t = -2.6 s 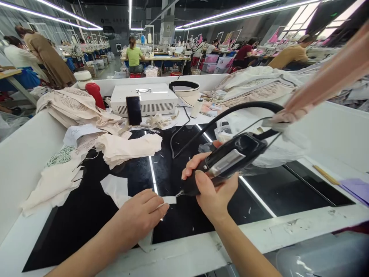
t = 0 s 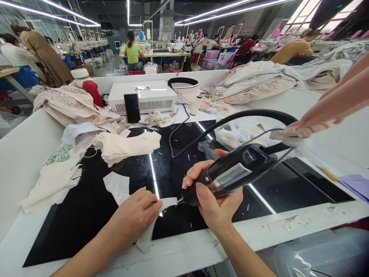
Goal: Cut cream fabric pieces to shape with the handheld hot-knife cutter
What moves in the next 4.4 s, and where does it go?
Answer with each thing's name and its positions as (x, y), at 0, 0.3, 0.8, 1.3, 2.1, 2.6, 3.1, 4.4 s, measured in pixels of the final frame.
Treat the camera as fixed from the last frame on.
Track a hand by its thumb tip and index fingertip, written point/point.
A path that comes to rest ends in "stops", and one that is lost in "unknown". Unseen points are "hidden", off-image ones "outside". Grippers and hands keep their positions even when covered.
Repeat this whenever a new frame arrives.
black handheld hot-knife cutter: (229, 174) (231, 176) (209, 168) (217, 169) (230, 176) (228, 181) (239, 198) (213, 187)
left hand: (156, 209)/(164, 205) (152, 211)/(162, 207) (154, 210)/(163, 207) (153, 210)/(163, 207) (153, 211)/(162, 207) (148, 210)/(158, 200) (143, 213)/(155, 209) (167, 240)/(164, 217)
right hand: (196, 178)/(216, 153) (197, 180)/(215, 158) (180, 172)/(199, 150) (190, 169)/(208, 149) (194, 181)/(213, 156) (192, 185)/(217, 158) (192, 196)/(218, 171) (175, 190)/(197, 164)

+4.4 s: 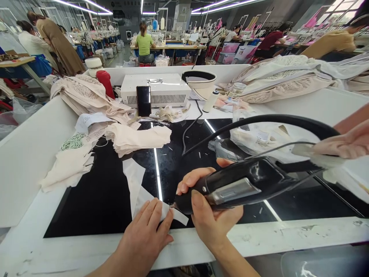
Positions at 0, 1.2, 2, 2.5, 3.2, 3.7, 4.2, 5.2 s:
black handheld hot-knife cutter: (235, 186) (216, 178) (206, 177) (246, 182) (246, 189) (247, 193) (249, 197) (218, 173)
cream fabric piece with seam: (145, 200) (146, 198) (146, 198) (148, 190) (142, 196) stops
left hand: (173, 232)/(170, 211) (171, 241)/(169, 214) (172, 243)/(171, 217) (142, 201)/(155, 192) (151, 199)/(152, 192) (169, 217)/(175, 215) (163, 218)/(171, 210) (161, 215)/(172, 210)
right hand: (192, 186)/(217, 161) (181, 184)/(206, 155) (173, 179)/(194, 154) (201, 187)/(225, 155) (203, 193)/(227, 163) (204, 196)/(228, 166) (202, 199)/(226, 168) (186, 180)/(209, 153)

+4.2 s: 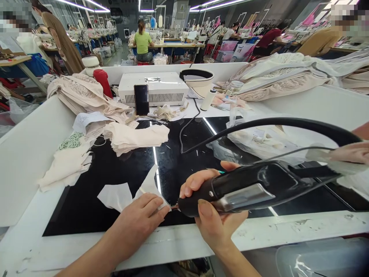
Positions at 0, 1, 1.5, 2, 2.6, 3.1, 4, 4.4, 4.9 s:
black handheld hot-knife cutter: (242, 192) (213, 169) (222, 180) (224, 180) (211, 170) (203, 166) (200, 163) (194, 158) (186, 154)
cream fabric piece with seam: (137, 196) (138, 195) (139, 205) (141, 206) (144, 208) (144, 212) (146, 217) stops
left hand: (161, 214)/(170, 207) (159, 212)/(170, 207) (160, 214)/(161, 209) (153, 212)/(159, 206) (152, 213)/(160, 205) (154, 206)/(156, 202) (145, 199)/(152, 197) stops
right hand: (198, 195)/(222, 164) (182, 176)/(205, 150) (185, 187)/(207, 157) (184, 186)/(208, 157) (177, 175)/(200, 150) (170, 173)/(192, 147) (167, 170)/(190, 145) (164, 163)/(185, 141) (159, 158)/(179, 138)

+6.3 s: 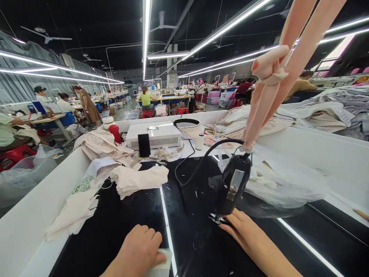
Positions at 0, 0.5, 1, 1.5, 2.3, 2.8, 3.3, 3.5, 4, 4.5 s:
cream fabric piece with seam: (161, 262) outside outside outside outside outside outside outside outside outside
teal thread snips: (220, 220) (249, 225) (193, 273) outside outside outside outside stops
left hand: (162, 253)/(153, 250) (174, 266)/outside (173, 272)/outside outside outside outside outside outside outside outside
right hand: (218, 221)/(217, 221) (245, 226)/(241, 228) outside/(190, 267) outside/(173, 276) outside outside outside outside outside outside

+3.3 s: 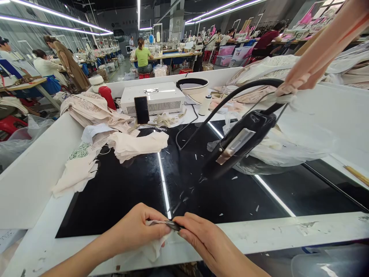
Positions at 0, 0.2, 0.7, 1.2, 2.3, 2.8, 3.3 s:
cream fabric piece with seam: (153, 241) (154, 241) (153, 242) (153, 243) hidden (155, 212) (143, 169)
teal thread snips: (175, 226) (175, 227) (175, 227) (174, 228) hidden (225, 182) (225, 182)

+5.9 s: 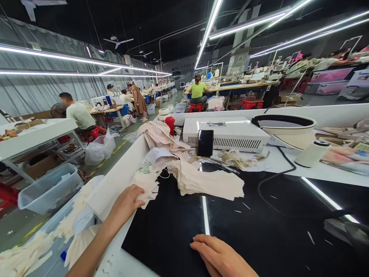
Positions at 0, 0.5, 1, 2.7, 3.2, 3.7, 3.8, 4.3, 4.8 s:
black handheld hot-knife cutter: hidden hidden hidden hidden hidden hidden hidden outside (344, 231)
cream fabric piece with seam: (144, 188) (153, 199) (204, 255) (218, 248) outside outside outside outside outside
left hand: (142, 200)/(145, 196) (155, 206)/(156, 212) (196, 255)/(201, 252) (232, 244)/(225, 237) outside outside outside outside outside

